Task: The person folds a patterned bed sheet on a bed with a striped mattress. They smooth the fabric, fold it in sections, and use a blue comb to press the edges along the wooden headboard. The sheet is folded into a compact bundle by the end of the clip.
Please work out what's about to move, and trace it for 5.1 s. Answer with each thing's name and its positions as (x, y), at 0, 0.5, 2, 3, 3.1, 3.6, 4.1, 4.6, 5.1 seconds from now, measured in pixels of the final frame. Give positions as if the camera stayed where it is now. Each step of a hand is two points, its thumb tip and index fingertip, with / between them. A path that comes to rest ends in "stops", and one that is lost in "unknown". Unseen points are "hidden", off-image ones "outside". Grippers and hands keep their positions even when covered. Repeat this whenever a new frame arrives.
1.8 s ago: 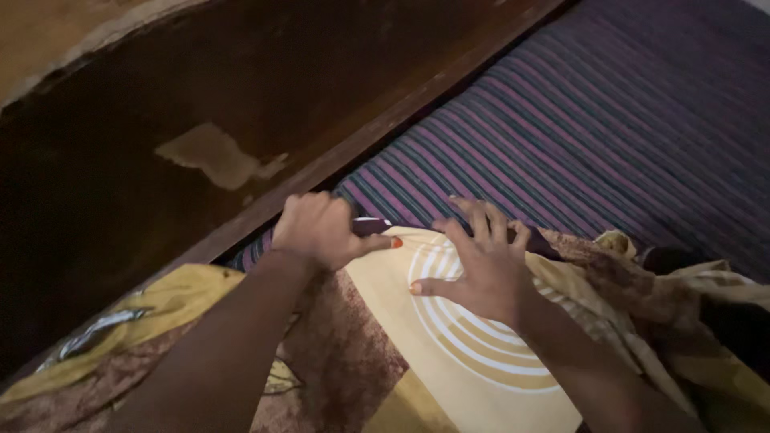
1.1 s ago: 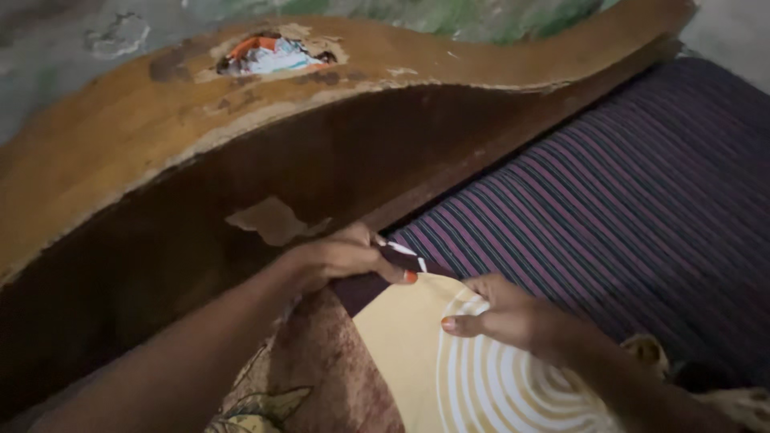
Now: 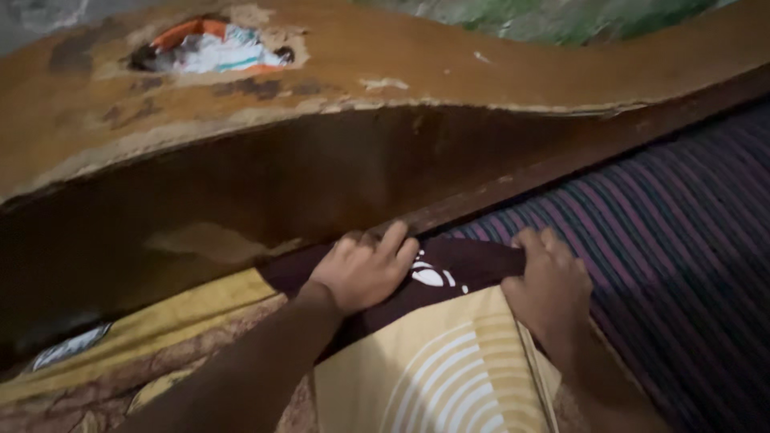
yellow and maroon patterned bed sheet: (397, 343) (364, 359) outside outside outside outside outside outside outside
left hand: (401, 258)/(401, 249) (395, 239)/(398, 226) (418, 350)/(443, 298) outside outside outside outside outside outside
right hand: (515, 273)/(518, 245) (514, 292)/(541, 238) outside outside outside outside outside unknown

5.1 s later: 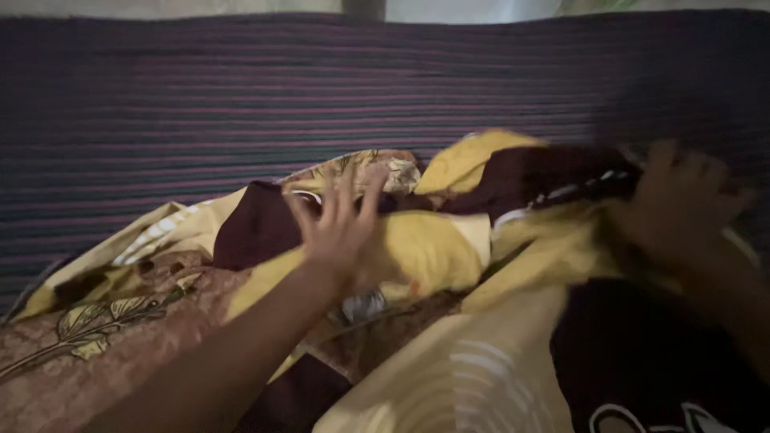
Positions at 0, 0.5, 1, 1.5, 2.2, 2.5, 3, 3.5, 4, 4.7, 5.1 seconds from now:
yellow and maroon patterned bed sheet: (421, 307) (359, 324) (349, 329) (369, 343) (418, 320) (426, 316) (396, 345) (339, 368) (370, 358) (505, 330) (539, 273)
left hand: (409, 282)/(379, 173) (252, 283)/(251, 255) (234, 290)/(235, 233) (256, 290)/(248, 236) (440, 317)/(431, 278) (443, 325)/(435, 286) (429, 353)/(426, 306) (393, 326)/(385, 281) (524, 310)/(556, 242) (533, 206)/(500, 172) (588, 126)/(541, 120)
right hand: (607, 198)/(645, 149) (424, 278)/(414, 239) (430, 285)/(437, 243) (506, 325)/(501, 293) (501, 315)/(485, 284) (500, 317)/(480, 286) (496, 359)/(491, 332) (503, 360)/(480, 323) (590, 344)/(583, 333) (748, 244)/(757, 202) outside

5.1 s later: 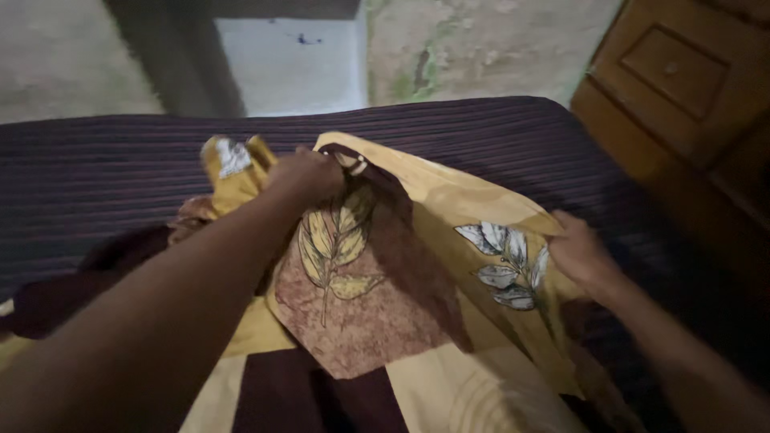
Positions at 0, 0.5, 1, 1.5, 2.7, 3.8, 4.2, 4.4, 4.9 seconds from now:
yellow and maroon patterned bed sheet: (343, 307) (368, 312) (321, 363) (331, 386) outside outside outside hidden hidden
left hand: (347, 175)/(319, 175) (337, 156)/(323, 164) (296, 222)/(270, 210) (305, 244)/(306, 224) outside outside outside outside outside
right hand: (538, 231)/(533, 225) (562, 235)/(563, 222) (522, 259)/(525, 241) (499, 282)/(526, 245) (261, 340)/(280, 326) outside outside outside unknown

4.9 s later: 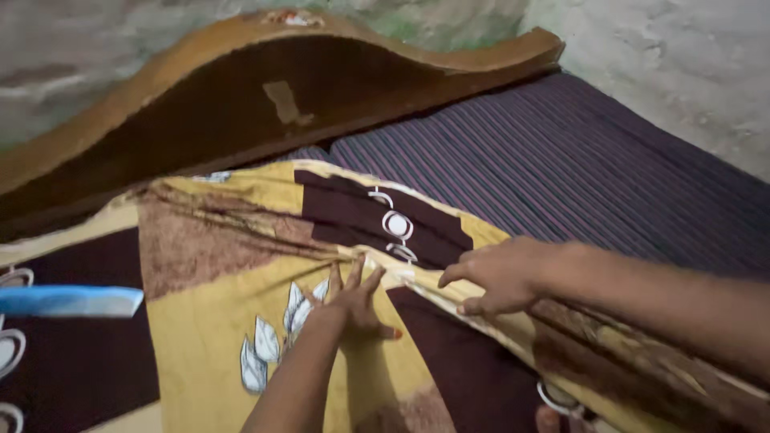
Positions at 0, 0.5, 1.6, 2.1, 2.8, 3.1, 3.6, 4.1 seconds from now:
yellow and maroon patterned bed sheet: (331, 307) (290, 285) (410, 272) (427, 271) (534, 252) (565, 231) (583, 241) (525, 264)
left hand: (397, 340)/(378, 269) (343, 283)/(353, 229) (401, 205)/(389, 204) (390, 208)/(385, 197) (533, 146)/(525, 147) (513, 91)/(495, 91) (519, 200)/(505, 163) (533, 168)/(536, 151)
right hand: (465, 312)/(447, 282) (464, 330)/(465, 256) (492, 232)/(489, 199) (518, 212)/(513, 204) (623, 229)/(639, 228) (762, 211)/outside outside (541, 230)/(550, 159)

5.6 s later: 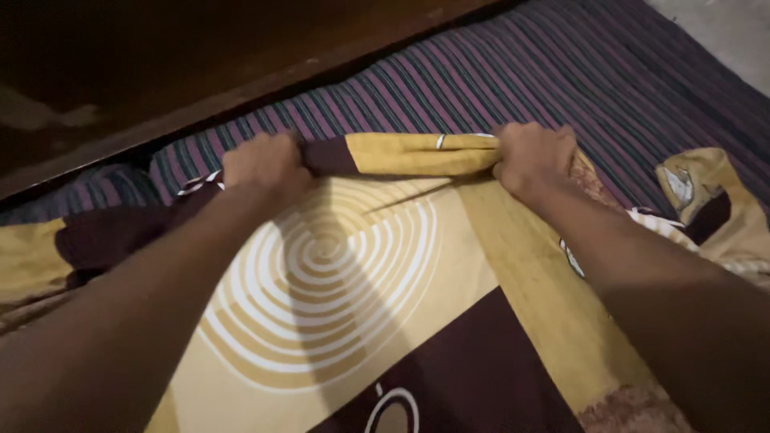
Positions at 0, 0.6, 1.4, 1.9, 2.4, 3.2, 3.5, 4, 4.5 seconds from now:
yellow and maroon patterned bed sheet: (391, 295) (412, 269) (226, 300) (155, 315) (116, 340) (44, 339) (17, 310) outside outside
left hand: (306, 172)/(288, 166) (321, 147)/(281, 131) (113, 287)/(138, 235) (122, 264)/(123, 206) (113, 267)/(121, 208) (52, 258)/(63, 226) outside outside/(7, 212) outside
right hand: (500, 171)/(496, 153) (511, 164)/(536, 124) (308, 331)/(283, 300) (171, 417)/(110, 403) (197, 243)/(178, 205) (140, 220)/(140, 188) (159, 193)/(146, 99) (152, 182)/(163, 165) (145, 178)/(146, 122)

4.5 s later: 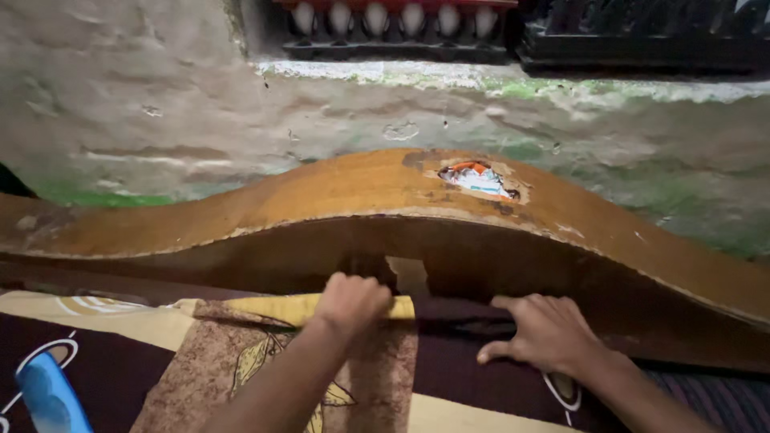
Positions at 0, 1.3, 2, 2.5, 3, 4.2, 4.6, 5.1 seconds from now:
yellow and maroon patterned bed sheet: (313, 367) (340, 386) (286, 428) outside outside (54, 387) outside outside
blue comb: (51, 396) (51, 396) (51, 396) (109, 400) (145, 311) hidden (37, 246) (141, 297)
left hand: (375, 310)/(375, 311) (283, 331)/(265, 304) (166, 369)/(120, 356) (187, 386)/(132, 398) (159, 356)/(154, 348) (81, 296)/(82, 270) (96, 299)/(96, 279) (162, 343)/(187, 310)
right hand: (485, 356)/(496, 305) (367, 370)/(369, 317) (375, 355)/(372, 313) (247, 384)/(274, 378) (267, 284)/(253, 273) (132, 306)/(130, 305) (178, 271)/(187, 273) (260, 298)/(263, 297)

